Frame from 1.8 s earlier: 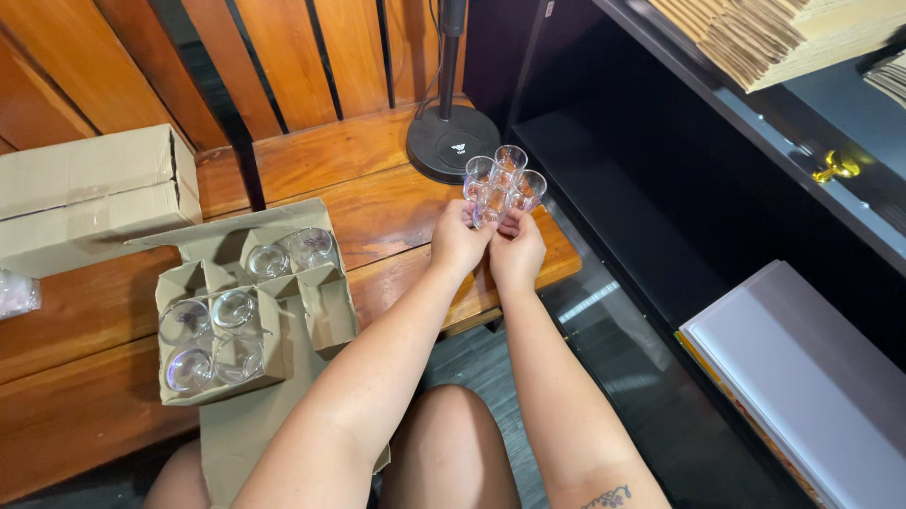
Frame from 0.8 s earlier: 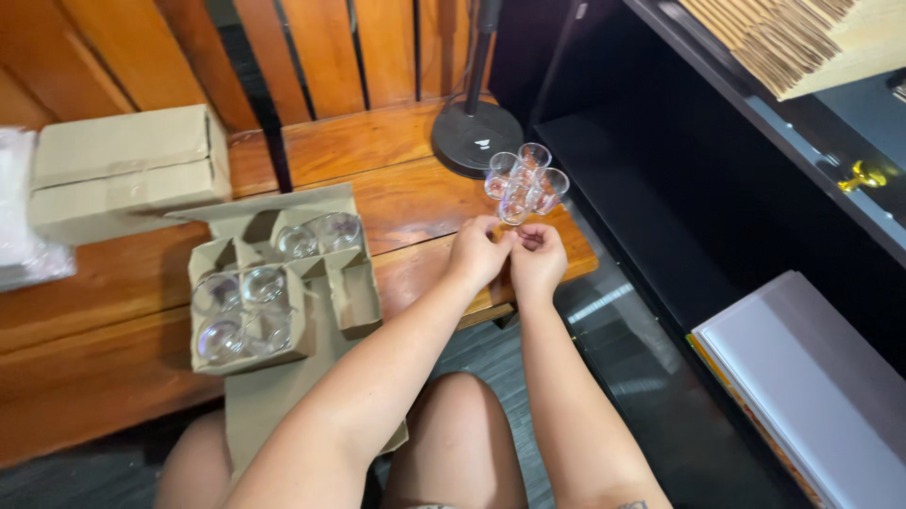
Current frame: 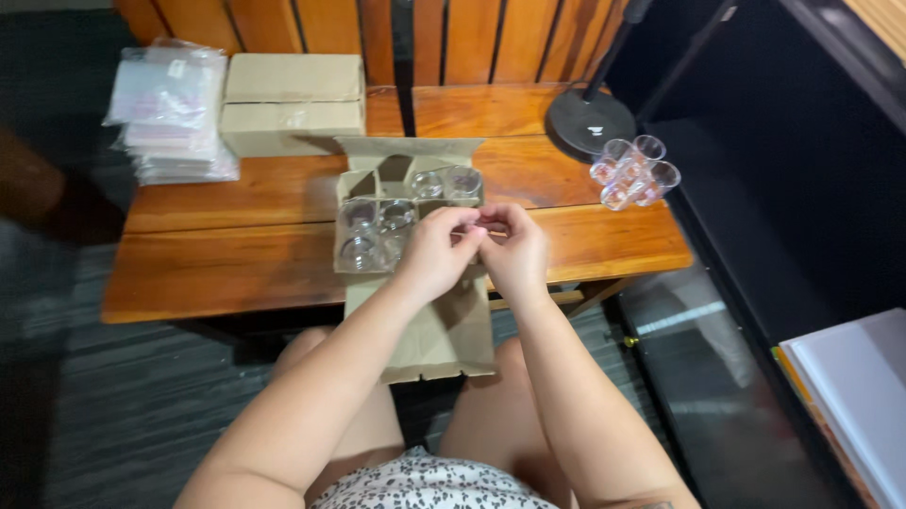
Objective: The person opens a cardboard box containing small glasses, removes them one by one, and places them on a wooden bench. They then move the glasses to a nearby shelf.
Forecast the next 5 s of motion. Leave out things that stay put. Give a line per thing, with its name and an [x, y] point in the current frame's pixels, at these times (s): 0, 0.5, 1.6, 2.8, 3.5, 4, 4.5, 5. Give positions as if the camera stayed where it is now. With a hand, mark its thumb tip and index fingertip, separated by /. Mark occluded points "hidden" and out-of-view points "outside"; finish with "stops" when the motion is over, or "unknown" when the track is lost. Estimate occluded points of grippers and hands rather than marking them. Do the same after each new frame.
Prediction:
small clear shot glass: [398, 250] [396, 250] [398, 248] [620, 228] [674, 215] [674, 207] [669, 207] [668, 210]
left hand: [480, 232]/[478, 214] [378, 263]/[385, 230] [384, 272]/[386, 235] [609, 242]/[611, 205] [662, 221]/[661, 203] [661, 228]/[659, 197] [660, 241]/[647, 213] [617, 254]/[623, 225]
right hand: [474, 225]/[484, 211] [408, 268]/[406, 228] [400, 277]/[401, 239] [606, 244]/[638, 215] [660, 219]/[698, 205] [659, 210]/[696, 196] [657, 226]/[689, 212] [619, 229]/[629, 216]

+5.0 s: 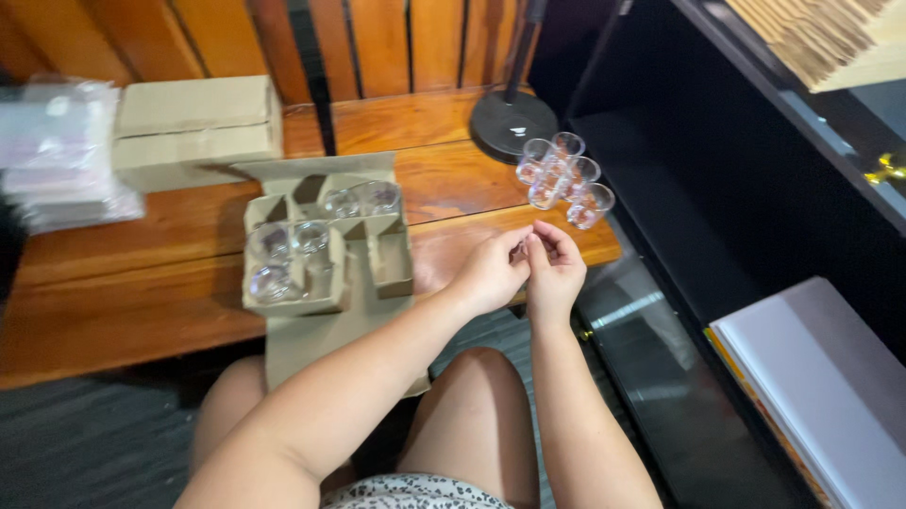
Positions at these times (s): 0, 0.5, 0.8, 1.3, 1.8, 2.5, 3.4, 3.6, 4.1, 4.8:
small clear shot glass: [310, 238] [310, 238] [309, 239] [306, 241] [304, 242] [302, 244] [445, 205] [484, 214] [544, 222] [553, 216]
left hand: [533, 260]/[537, 229] [388, 263]/[398, 227] [319, 261]/[318, 230] [293, 265]/[285, 233] [293, 264]/[287, 236] [298, 263]/[283, 229] [455, 224]/[439, 193] [498, 237]/[477, 192] [549, 244]/[537, 215] [551, 241]/[538, 217]
right hand: [530, 235]/[538, 221] [385, 242]/[390, 222] [323, 246]/[320, 225] [302, 268]/[297, 229] [299, 275]/[293, 231] [301, 268]/[302, 227] [434, 230]/[471, 202] [483, 237]/[515, 214] [540, 239]/[562, 228] [545, 235]/[567, 226]

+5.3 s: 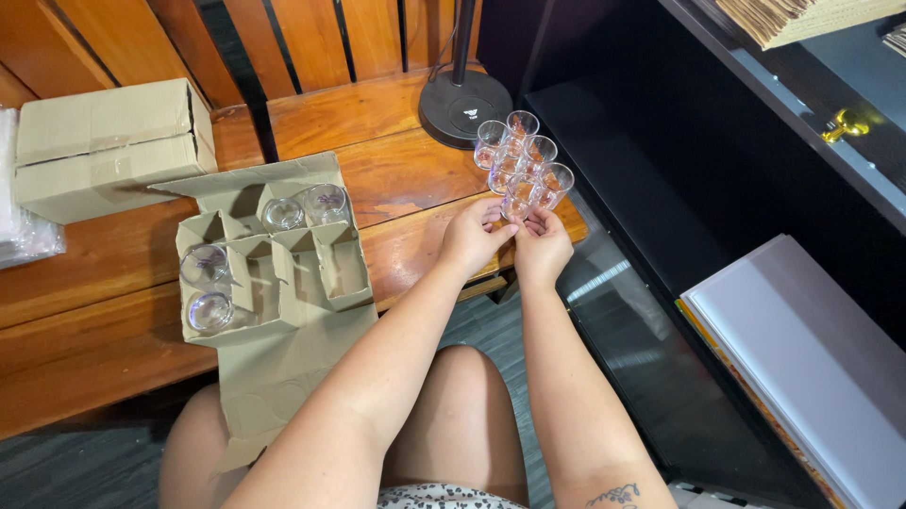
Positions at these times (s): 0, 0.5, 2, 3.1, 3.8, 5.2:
small clear shot glass: [208, 311] [208, 311] [190, 324] [190, 289] [402, 196] [458, 157]
left hand: [517, 230]/[503, 201] [517, 234]/[501, 201] [163, 344]/[157, 309] [183, 297]/[171, 272] [421, 220]/[393, 180] [468, 187]/[449, 167]
right hand: [511, 216]/[535, 208] [512, 222]/[538, 212] [212, 335]/[182, 310] [196, 313]/[201, 260] [399, 227]/[430, 195] [457, 181]/[466, 166]

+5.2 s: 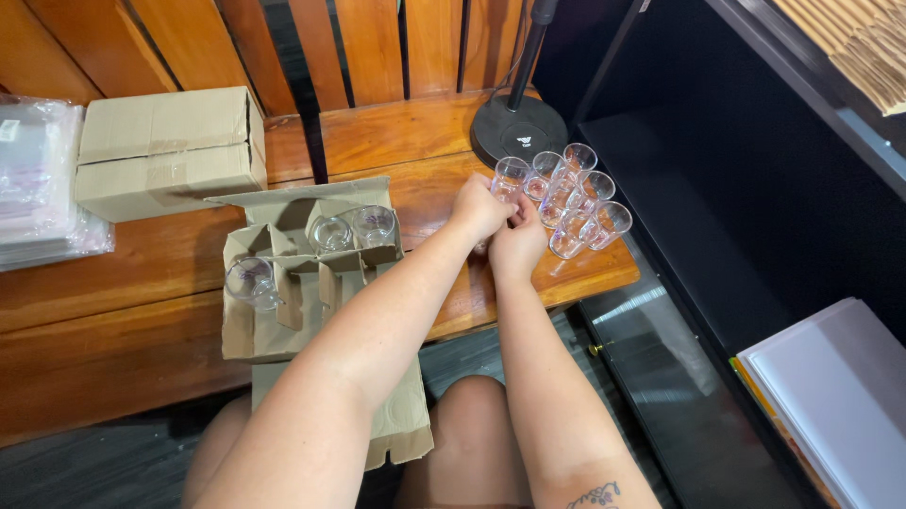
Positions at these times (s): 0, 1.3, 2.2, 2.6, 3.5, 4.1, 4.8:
small clear shot glass: [252, 280] [252, 280] [242, 281] [243, 284] [235, 266] [418, 234] [501, 220]
left hand: [515, 212]/[496, 189] [458, 298]/[436, 238] [226, 316]/[218, 272] [227, 318]/[215, 272] [225, 306]/[206, 248] [415, 260]/[405, 206] [509, 237]/[496, 199]
right hand: [507, 206]/[516, 191] [427, 248]/[435, 233] [246, 314]/[253, 270] [241, 319]/[254, 272] [221, 305]/[240, 243] [407, 265]/[441, 216] [501, 237]/[527, 215]

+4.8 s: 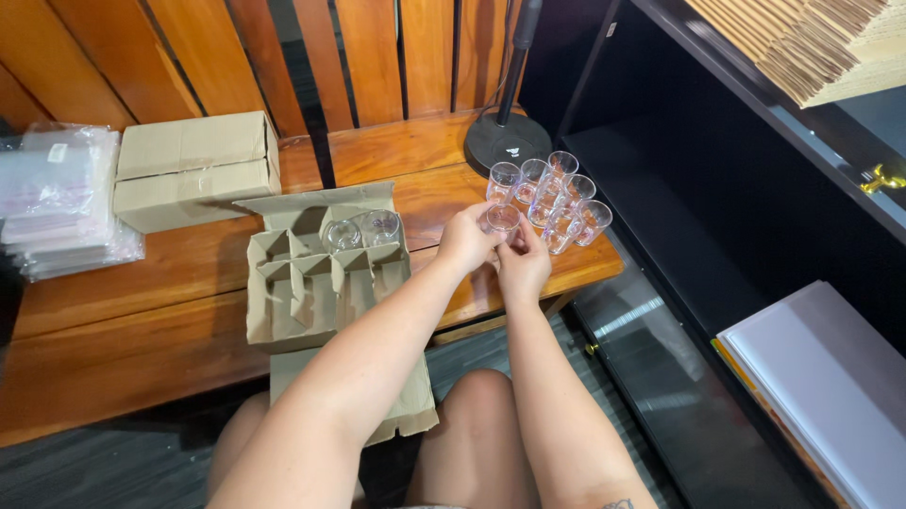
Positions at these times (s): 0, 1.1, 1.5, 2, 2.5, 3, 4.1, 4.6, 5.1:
small clear shot glass: [498, 222] [513, 207] stops
small clear shot glass: [340, 235] [340, 235] [340, 235] [340, 235] [342, 230] [333, 227] [351, 218] [435, 214] [500, 238]
left hand: [506, 236]/[494, 204] [516, 232]/[496, 207] [517, 234]/[509, 218] [456, 237]/[453, 218] [322, 242]/[319, 217] [306, 222]/[323, 233] [344, 242]/[325, 206] [427, 229]/[417, 202] [504, 260]/[489, 225]
right hand: [499, 236]/[522, 216] [511, 233]/[527, 220] [510, 233]/[522, 224] [447, 229]/[450, 220] [344, 241]/[346, 223] [351, 229]/[355, 225] [351, 224]/[369, 196] [431, 246]/[447, 206] [487, 259]/[514, 231]

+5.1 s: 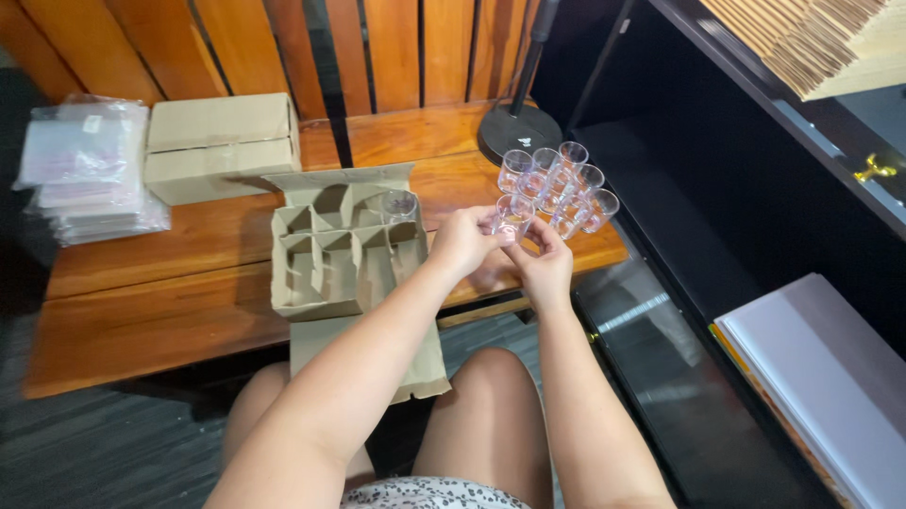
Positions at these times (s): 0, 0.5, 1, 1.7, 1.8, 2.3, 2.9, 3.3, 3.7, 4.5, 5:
small clear shot glass: [511, 219] [529, 224] [532, 222] stops
small clear shot glass: [399, 206] [399, 206] [399, 206] [399, 206] [399, 206] [399, 206] [394, 206] [396, 204] [398, 205] [443, 177] [508, 223]
left hand: [514, 240]/[501, 207] [528, 244]/[514, 224] [529, 237]/[518, 220] [531, 248]/[520, 228] [528, 254]/[519, 234] [478, 231]/[482, 207] [381, 218]/[376, 196] [386, 220]/[380, 195] [390, 220]/[382, 194] [441, 195]/[430, 156] [501, 232]/[496, 212]
right hand: [499, 238]/[525, 213] [520, 240]/[542, 225] [524, 238]/[546, 227] [532, 240]/[550, 237] [533, 241]/[547, 241] [484, 214]/[489, 211] [407, 216]/[412, 195] [404, 219]/[409, 198] [400, 224]/[408, 194] [442, 198]/[462, 158] [499, 236]/[527, 216]

